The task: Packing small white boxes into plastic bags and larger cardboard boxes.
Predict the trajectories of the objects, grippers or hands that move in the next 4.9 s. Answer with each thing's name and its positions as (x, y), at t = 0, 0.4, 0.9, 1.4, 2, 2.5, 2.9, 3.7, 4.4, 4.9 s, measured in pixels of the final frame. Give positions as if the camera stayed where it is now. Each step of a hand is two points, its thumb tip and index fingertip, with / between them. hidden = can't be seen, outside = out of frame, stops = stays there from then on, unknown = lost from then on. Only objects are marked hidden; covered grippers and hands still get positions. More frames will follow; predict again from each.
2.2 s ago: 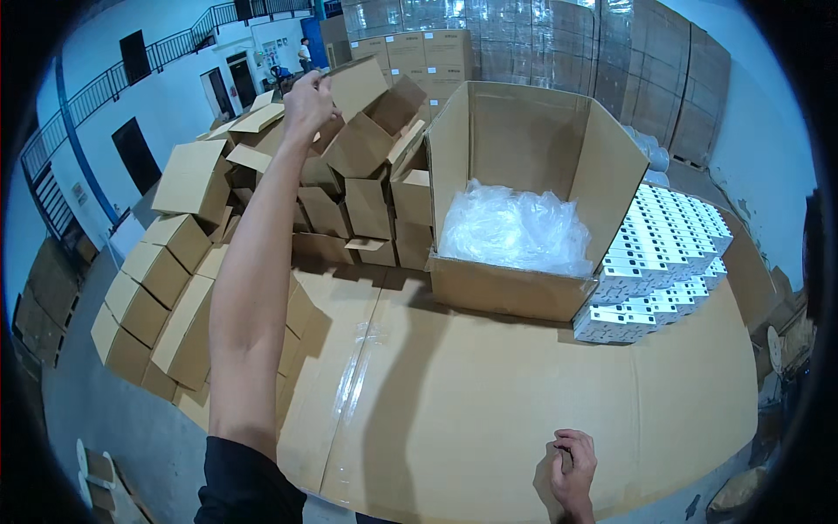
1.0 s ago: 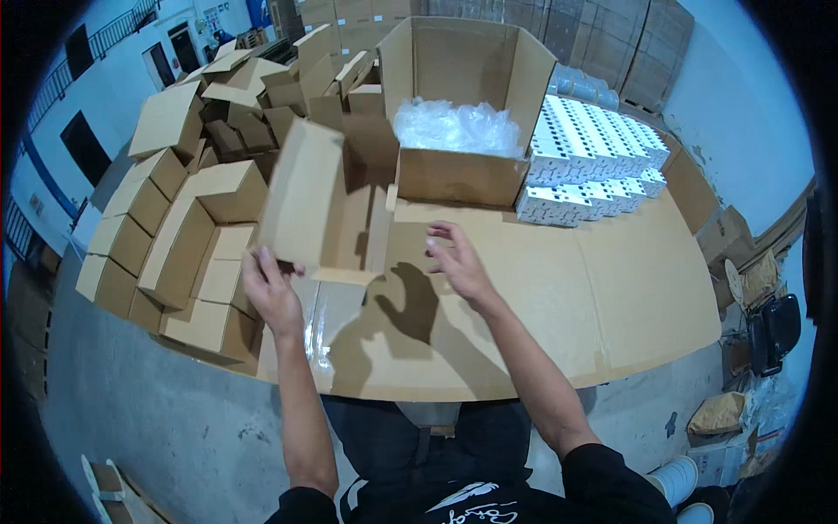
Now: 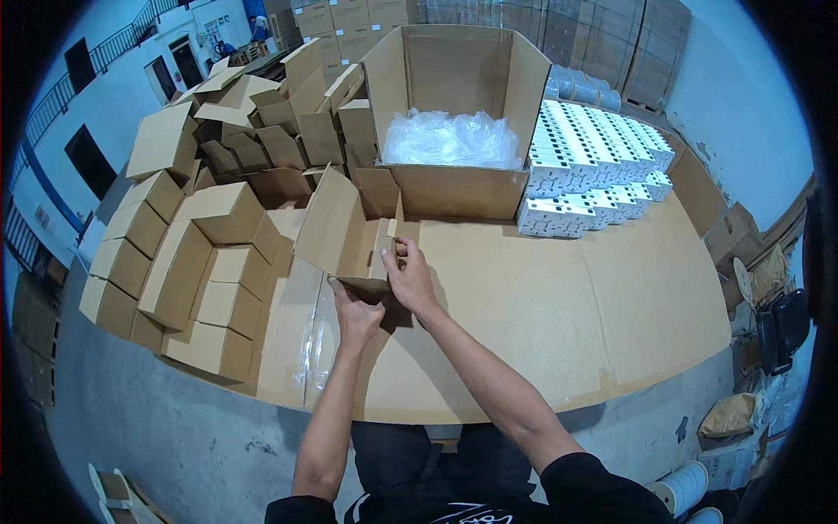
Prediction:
small white box: hidden hidden hidden (578, 181) (547, 181) (527, 207) (462, 261) (472, 260) stops
left hand: (388, 294)/(345, 267) (383, 293)/(336, 265) (427, 341)/(421, 311) (415, 330)/(413, 306) (421, 333)/(423, 313) (446, 279)/(449, 274) (438, 268)/(442, 263) (450, 270)/(440, 244) (461, 136)/(441, 129) (433, 102)/(428, 102)
right hand: (383, 252)/(399, 240) (388, 250)/(401, 242) (512, 283)/(511, 263) (600, 223)/(605, 206) (557, 191)/(559, 169) (546, 217)/(545, 199) (482, 286)/(485, 271) (492, 282)/(498, 256) (498, 297)/(502, 271) (493, 294)/(497, 269)

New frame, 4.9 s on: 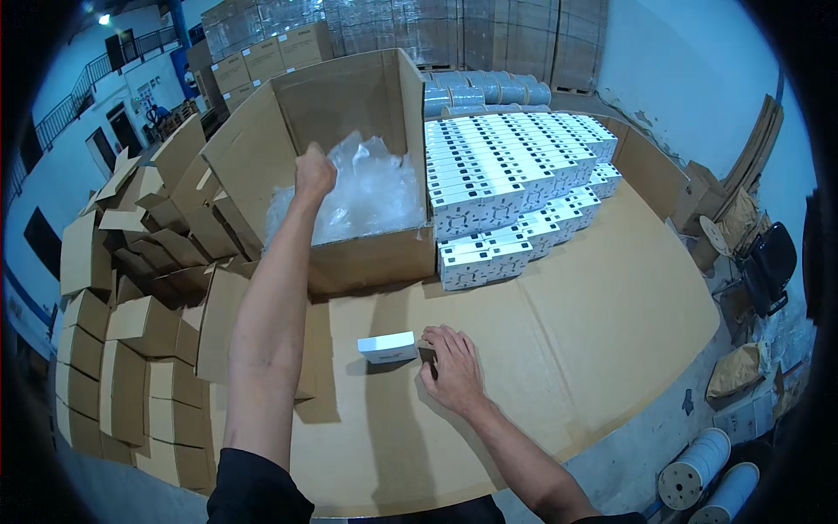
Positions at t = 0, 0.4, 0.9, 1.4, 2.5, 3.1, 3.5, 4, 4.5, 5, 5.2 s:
clear plastic bag: (346, 165) (301, 142) (379, 390) (394, 413) (393, 419) (395, 411) (394, 408) (392, 408) (390, 396) stops
left hand: (328, 157)/(324, 157) (271, 158)/(274, 163) (351, 424)/(352, 422) (389, 406)/(387, 406) (410, 411)/(381, 400) (418, 423)/(384, 391) (414, 425)/(388, 389) (414, 425)/(393, 389) (408, 423)/(393, 393) (406, 419)/(389, 395) (406, 421)/(385, 392)
right hand: (430, 366)/(428, 338) (432, 362)/(433, 336) (401, 406)/(405, 401) (411, 406)/(412, 408) (403, 411)/(401, 396) (401, 426)/(371, 401) (411, 427)/(377, 402) (402, 409)/(381, 393) (414, 391)/(399, 375) (433, 325)/(422, 305) (418, 349)/(406, 322)

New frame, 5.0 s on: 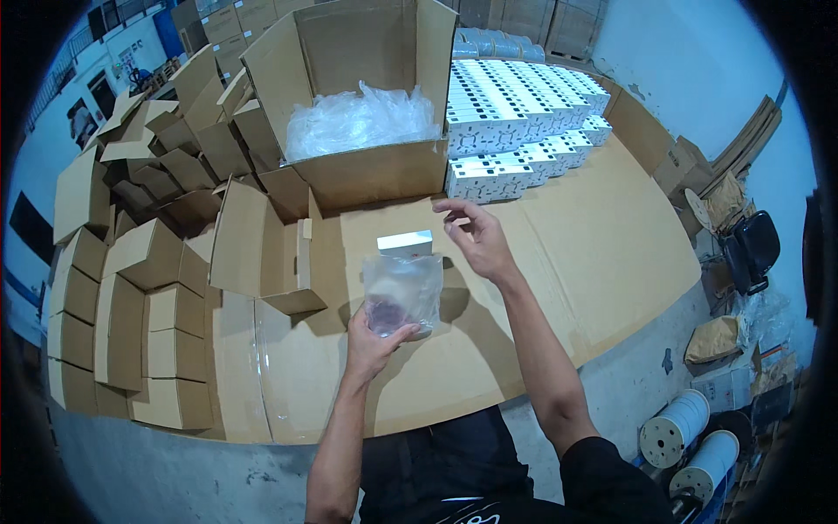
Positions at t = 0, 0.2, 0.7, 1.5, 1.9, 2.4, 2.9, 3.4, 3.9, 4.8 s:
small white box: (405, 246) (403, 248) (435, 204) (419, 240) (421, 243) (414, 262) (408, 263) (397, 265) (401, 268) (397, 260)
clear plastic bag: (402, 296) (402, 299) (404, 296) (401, 292) (403, 294) (404, 299) (407, 298) (397, 282) (400, 266) (395, 260)
left hand: (417, 327)/(398, 305) (416, 329)/(394, 301) (415, 329)/(392, 297) (411, 322)/(385, 291) (412, 323)/(387, 293) (413, 324)/(384, 290) (384, 283)/(385, 278) (375, 267)/(373, 259) (375, 253)/(370, 246) (351, 250)/(356, 242)
right hand: (445, 228)/(435, 210) (427, 256)/(416, 230) (456, 220)/(466, 214) (445, 241)/(454, 233) (450, 243)/(458, 233) (439, 248)/(444, 243) (431, 248)/(435, 242) (425, 248)/(421, 242) (421, 253)/(412, 243) (407, 267)/(407, 246)

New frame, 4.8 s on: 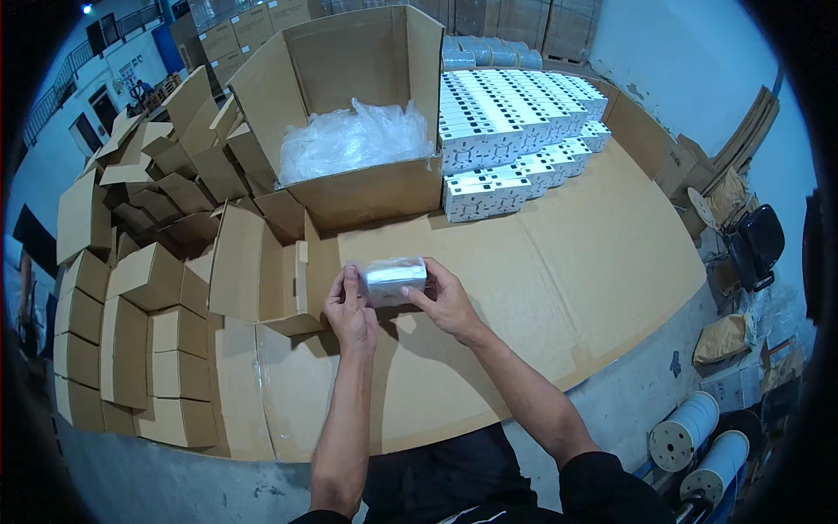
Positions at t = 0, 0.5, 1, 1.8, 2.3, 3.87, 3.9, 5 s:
small white box: (394, 282) (399, 282) (404, 295) (412, 298) (415, 297) (409, 283) (408, 270) (282, 224)
clear plastic bag: (393, 280) (397, 280) (396, 290) (409, 296) (411, 296) (405, 285) (404, 272) (279, 225)
left hand: (348, 272)/(354, 264) (352, 275)/(357, 269) (350, 278)/(355, 270) (390, 291)/(384, 298) (389, 282)/(378, 293) (404, 311)/(386, 289) (403, 315)/(381, 289) (401, 336)/(397, 321)
right hand: (405, 288)/(405, 266) (423, 267)/(410, 262) (412, 295)/(411, 274) (426, 279)/(431, 288) (436, 292)/(426, 282) (427, 276)/(418, 262) (428, 268)/(419, 255) (299, 220)/(287, 205)

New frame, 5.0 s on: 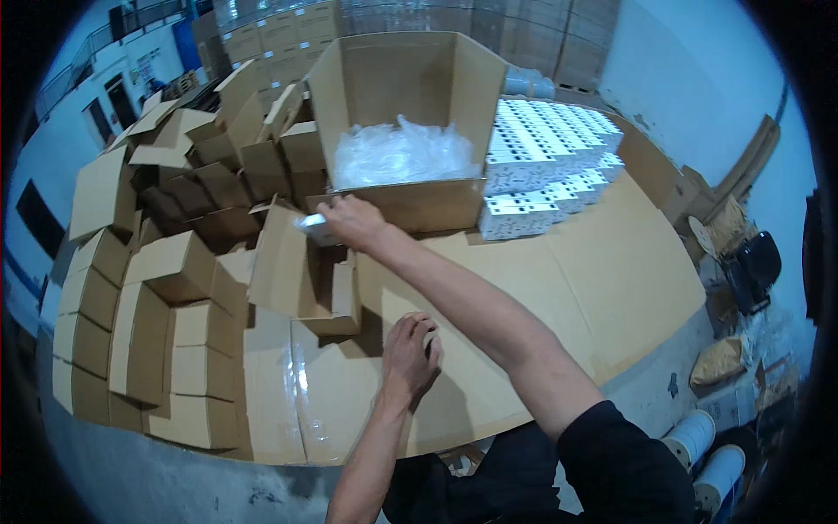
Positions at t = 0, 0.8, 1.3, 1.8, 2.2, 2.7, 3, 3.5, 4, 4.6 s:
small white box: hidden hidden hidden hidden (595, 148) (606, 162) (603, 213) (476, 323) (457, 302) (452, 305)
left hand: (436, 343)/(433, 328) (428, 342)/(429, 329) (420, 344)/(423, 332) (407, 343)/(413, 336) (409, 343)/(413, 335) (397, 351)/(403, 344) (410, 333)/(413, 324) (426, 315)/(436, 324) (435, 307)/(430, 291) (430, 321)/(426, 298)
right hand: (339, 227)/(328, 211) (336, 231)/(339, 208) (540, 248)/(539, 229) (606, 178)/(605, 159) (594, 158)/(594, 141) (610, 168)/(610, 156) (606, 224)/(606, 210) (487, 326)/(484, 311) (470, 310)/(471, 279) (467, 314)/(467, 291)

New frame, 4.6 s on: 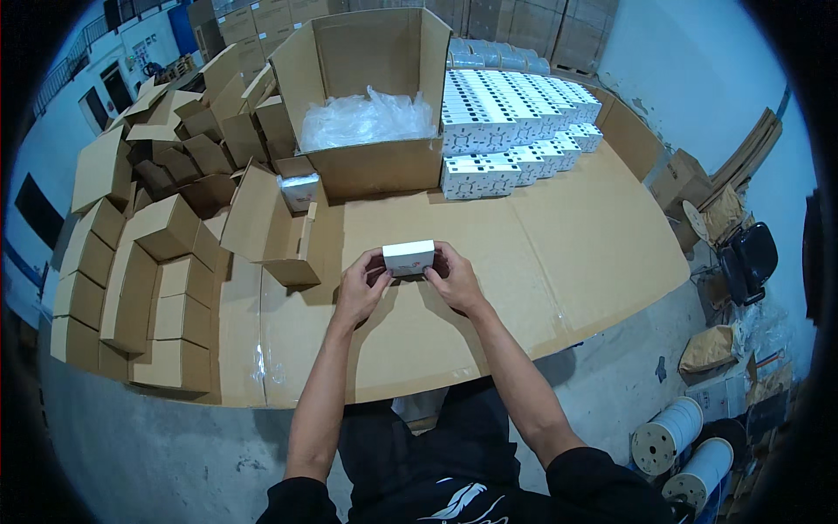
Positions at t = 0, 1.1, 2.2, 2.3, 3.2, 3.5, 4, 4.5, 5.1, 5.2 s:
clear plastic bag: hidden (361, 115) (421, 311) (420, 314) (404, 307) (401, 316) (402, 332) stops
left hand: (391, 275)/(388, 253) (364, 102)/(349, 105) (393, 287)/(398, 293) (385, 289)/(389, 295) (364, 296)/(365, 289) (373, 303)/(378, 316) (381, 308)/(384, 312) (416, 331)/(391, 313) (409, 328)/(379, 307) (406, 328)/(377, 307)
right hand: (427, 270)/(427, 247) (444, 304)/(444, 272) (435, 297)/(441, 287) (440, 297)/(443, 297) (430, 300)/(427, 302) (414, 315)/(412, 313) (403, 312)/(402, 296) (393, 315)/(396, 306) (388, 323)/(388, 307) (395, 327)/(390, 304)

